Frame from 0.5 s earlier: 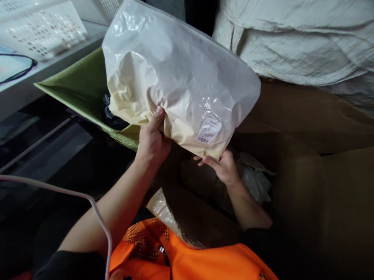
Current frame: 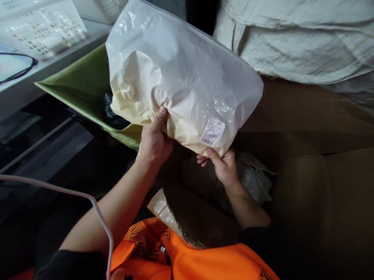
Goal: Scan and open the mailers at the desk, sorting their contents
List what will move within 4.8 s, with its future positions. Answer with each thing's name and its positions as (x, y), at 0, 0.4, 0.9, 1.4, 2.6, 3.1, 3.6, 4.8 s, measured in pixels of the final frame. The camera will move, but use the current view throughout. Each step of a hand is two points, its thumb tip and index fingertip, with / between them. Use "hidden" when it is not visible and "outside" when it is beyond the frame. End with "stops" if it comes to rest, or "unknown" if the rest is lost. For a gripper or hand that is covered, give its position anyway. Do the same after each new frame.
white and cream plastic pouch: (181, 82) (183, 81) (194, 87) (197, 88) hidden hidden hidden hidden
white and cream Sbeauty pouch: hidden hidden hidden hidden hidden hidden (228, 177) (194, 125)
right hand: (207, 148)/(200, 156) (209, 151)/(200, 155) (217, 150)/(206, 158) (217, 153)/(207, 161) unknown

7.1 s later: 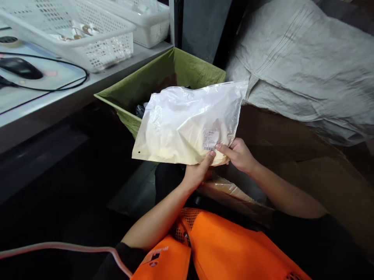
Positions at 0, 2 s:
white and cream Sbeauty pouch: (192, 126) (289, 129)
left hand: (215, 151)/(211, 144) (213, 184)/(205, 168)
right hand: (215, 147)/(216, 153) (308, 144)/(302, 128)

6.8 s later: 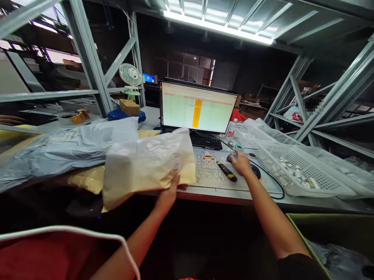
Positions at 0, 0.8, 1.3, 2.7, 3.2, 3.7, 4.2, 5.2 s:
white and cream Sbeauty pouch: hidden (173, 178) (173, 177) (167, 172) (167, 174) (167, 174) (166, 175) (167, 170)
gray handheld barcode scanner: (235, 159) (229, 156) (219, 163) (237, 162) stops
right hand: (230, 156)/(233, 150) (228, 164)/(231, 166) (220, 170)/(221, 170) (212, 149)/(214, 145) (205, 147)/(207, 143) (204, 147)/(205, 142) (202, 148)/(204, 143) (249, 169)/(249, 163)

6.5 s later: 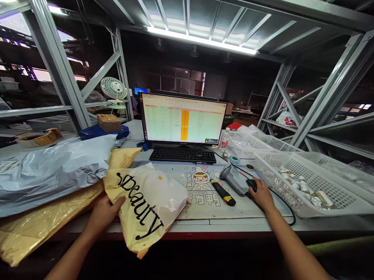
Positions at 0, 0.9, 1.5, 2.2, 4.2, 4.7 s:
large gray poly mailer: (53, 173) (53, 173) (53, 173) (53, 173) outside (131, 215)
gray handheld barcode scanner: (234, 179) (234, 179) (234, 179) (234, 179) hidden (205, 189)
right hand: (251, 186)/(252, 177) (251, 186)/(252, 181) (250, 186)/(250, 180) (250, 188)/(251, 182) (192, 191)/(197, 162) (207, 193)/(201, 184)

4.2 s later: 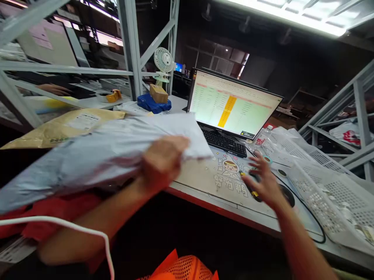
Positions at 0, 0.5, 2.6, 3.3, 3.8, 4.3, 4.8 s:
large gray poly mailer: (111, 156) (178, 176) (205, 181) (192, 184) (192, 183) (196, 168) (203, 129)
gray handheld barcode scanner: hidden (250, 177) (264, 170) (270, 177) stops
black and yellow utility knife: (250, 186) (250, 186) (250, 186) (250, 186) (250, 186) (250, 186) (261, 172)
left hand: (178, 155)/(192, 144) (217, 219)/(225, 220) (229, 222)/(232, 196) (192, 210)/(206, 186) (184, 205)/(206, 186) (189, 170)/(193, 163) (185, 108)/(175, 113)
right hand: (236, 175)/(244, 151) (241, 181)/(235, 171) (260, 171)/(265, 168) (231, 150)/(230, 144) (220, 141)/(223, 136) (271, 175)/(267, 167) (265, 177)/(263, 169)

